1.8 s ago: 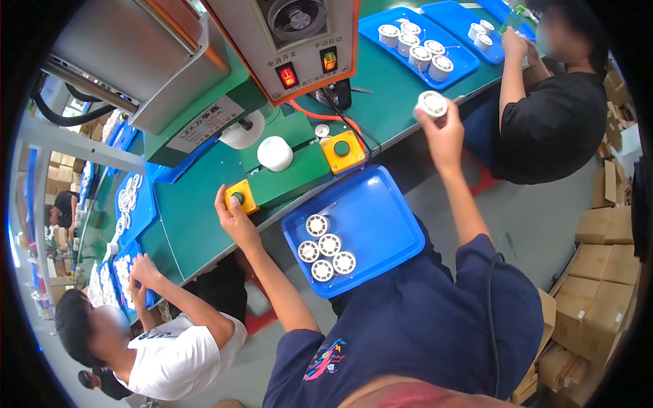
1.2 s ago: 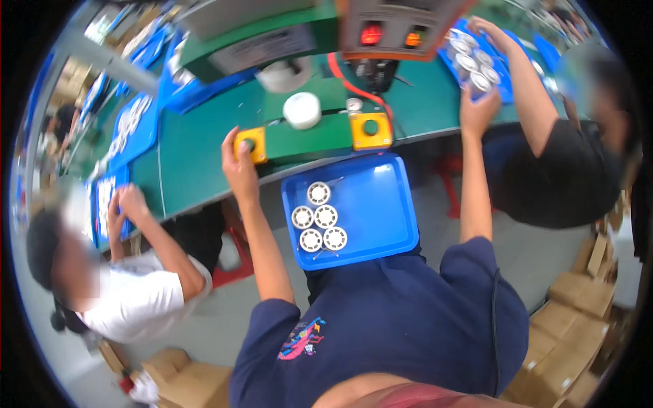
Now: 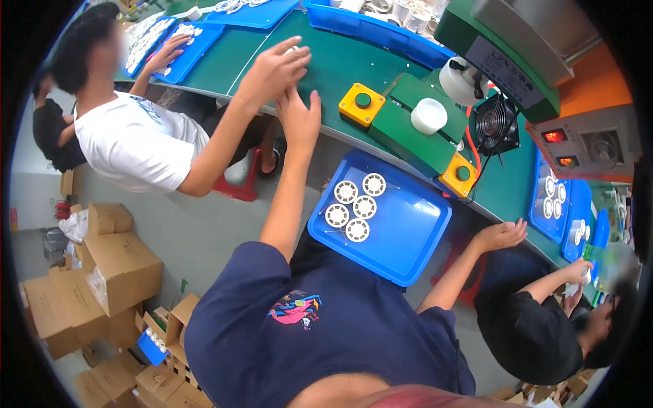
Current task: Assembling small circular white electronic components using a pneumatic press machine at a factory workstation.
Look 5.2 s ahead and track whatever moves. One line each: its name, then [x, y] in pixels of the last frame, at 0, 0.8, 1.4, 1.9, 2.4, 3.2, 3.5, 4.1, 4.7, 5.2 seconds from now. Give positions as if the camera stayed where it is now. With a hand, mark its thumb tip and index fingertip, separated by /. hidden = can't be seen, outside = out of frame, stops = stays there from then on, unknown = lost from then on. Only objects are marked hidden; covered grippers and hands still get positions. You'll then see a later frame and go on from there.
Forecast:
white cylindrical fan component: hidden [292, 70] [314, 125] [403, 143] [444, 107] [442, 104] [441, 104] [443, 110] stops
left hand: [315, 91]/[295, 77] [312, 74]/[276, 57] [333, 138]/[302, 98] [389, 154]/[399, 104] [433, 119]/[442, 83] [437, 120]/[439, 91] [437, 119]/[439, 90] [365, 85]/[359, 68] [359, 100]/[370, 87] [358, 90]/[360, 81]
right hand: [514, 224]/[521, 219] [511, 221]/[516, 218] [398, 187]/[412, 171] [380, 152]/[411, 121] [425, 111]/[453, 97] [428, 107]/[448, 96] [428, 106]/[450, 95] [435, 117]/[466, 110] [455, 174]/[458, 177] [454, 172]/[460, 175]

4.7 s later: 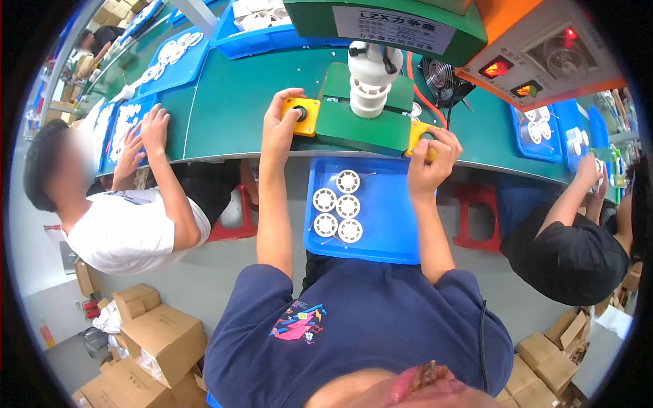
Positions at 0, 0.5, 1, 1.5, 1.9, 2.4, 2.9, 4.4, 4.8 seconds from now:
white cylindrical fan component: [369, 90] [369, 90] [369, 90] [373, 86] [377, 79] [532, 165] [531, 128] [527, 132] [527, 132]
white cylindrical fan component: [348, 182] [348, 182] [348, 182] [348, 182] [348, 182] [348, 182] [348, 182] [393, 207] [388, 212]
left hand: [298, 110]/[303, 93] [293, 101]/[291, 92] [289, 100]/[286, 92] [286, 101]/[285, 95] [285, 96]/[284, 90] [280, 102]/[281, 95] [287, 94]/[285, 86] [397, 226]/[391, 189] [395, 233]/[387, 196]
right hand: [422, 140]/[425, 141] [420, 138]/[426, 139] [378, 113]/[398, 84] [351, 104]/[366, 76] [352, 97]/[369, 60] [517, 154]/[531, 160] [519, 117]/[539, 126] [373, 221]/[391, 183] [373, 219]/[386, 191]

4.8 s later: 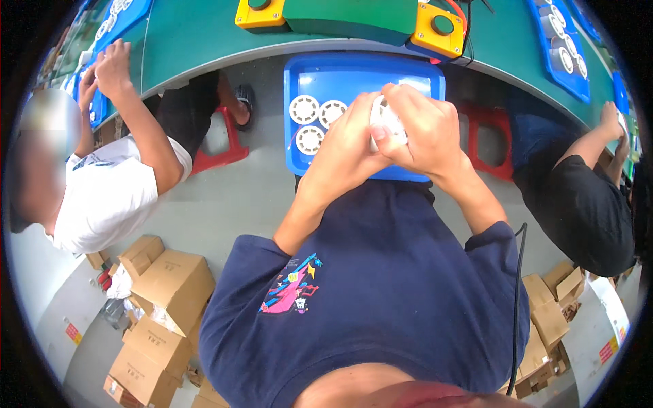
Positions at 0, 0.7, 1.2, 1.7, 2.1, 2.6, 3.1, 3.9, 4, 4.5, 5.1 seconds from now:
white cylindrical fan component: [389, 120] [376, 100] [382, 103] [374, 102] [375, 105] [372, 107] [389, 9] outside outside outside outside
left hand: [399, 148]/[386, 100] [392, 123]/[363, 74] [401, 123]/[370, 75] [399, 124]/[360, 75] [397, 124]/[359, 76] [398, 123]/[359, 77] [384, 38]/outside outside outside outside outside
right hand: [368, 129]/[384, 93] [354, 123]/[378, 75] [352, 135]/[387, 71] [348, 129]/[380, 72] [349, 137]/[383, 74] [349, 132]/[378, 77] [356, 34]/outside outside outside outside outside

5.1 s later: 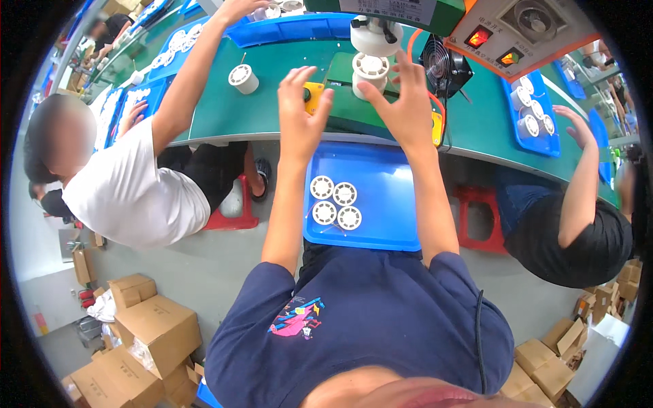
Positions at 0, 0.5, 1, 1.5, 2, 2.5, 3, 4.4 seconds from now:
white cylindrical fan component: [370, 69] [370, 69] [370, 69] [371, 71] [411, 107] [537, 130] [530, 130] [530, 130]
white cylindrical fan component: [243, 79] [243, 79] [243, 79] [243, 79] [243, 79] [243, 79] [241, 79] [365, 71]
left hand: [332, 94]/[312, 67] [301, 92]/[298, 78] [296, 89]/[294, 80] [298, 90]/[296, 84] [292, 89]/[291, 83] [272, 103]/[250, 101] [259, 79]/[217, 79] [364, 87]/[349, 46]
right hand: [365, 84]/[392, 54] [415, 123]/[420, 123] [372, 95]/[397, 71] [353, 87]/[375, 66] [382, 119]/[411, 97] [524, 124]/[536, 137] [518, 146]/[544, 162] [351, 91]/[373, 56]

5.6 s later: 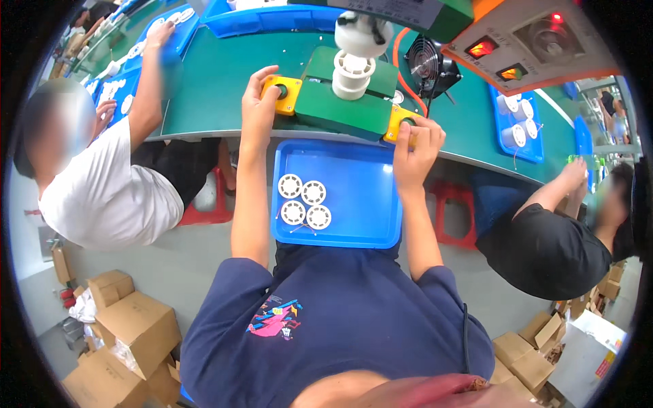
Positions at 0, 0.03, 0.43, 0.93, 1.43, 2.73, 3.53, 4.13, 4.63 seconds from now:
white cylindrical fan component: [353, 69] [353, 69] [353, 69] [352, 67] [364, 57] [511, 135] stops
white cylindrical fan component: [313, 192] [313, 192] [313, 192] [313, 192] [313, 192] [313, 192] [371, 195] [370, 195] [361, 184]
left hand: [279, 86]/[278, 71] [278, 87]/[277, 71] [274, 85]/[269, 73] [273, 85]/[269, 74] [270, 80]/[267, 70] [270, 77]/[268, 69] [371, 217]/[367, 176] [382, 214]/[370, 172] [375, 198]/[355, 166]
right hand: [400, 126]/[408, 128] [400, 126]/[407, 128] [403, 133]/[410, 126] [339, 83]/[345, 50] [349, 78]/[374, 49] [331, 203]/[325, 178] [354, 198]/[376, 174] [361, 194]/[377, 171] [349, 196]/[370, 168]

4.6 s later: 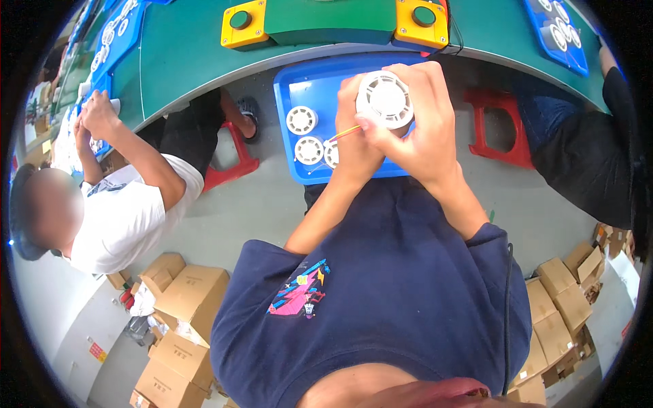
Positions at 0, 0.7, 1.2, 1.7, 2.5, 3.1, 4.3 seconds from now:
white cylindrical fan component: [385, 100] [380, 105] [386, 109] [382, 112] outside outside outside
left hand: [405, 115]/[370, 79] [403, 113]/[366, 77] [412, 125]/[369, 78] [407, 128]/[365, 83] [348, 12]/outside outside outside
right hand: [368, 118]/[388, 78] [359, 130]/[383, 79] [360, 133]/[396, 84] [354, 139]/[389, 91] [303, 11]/outside outside outside

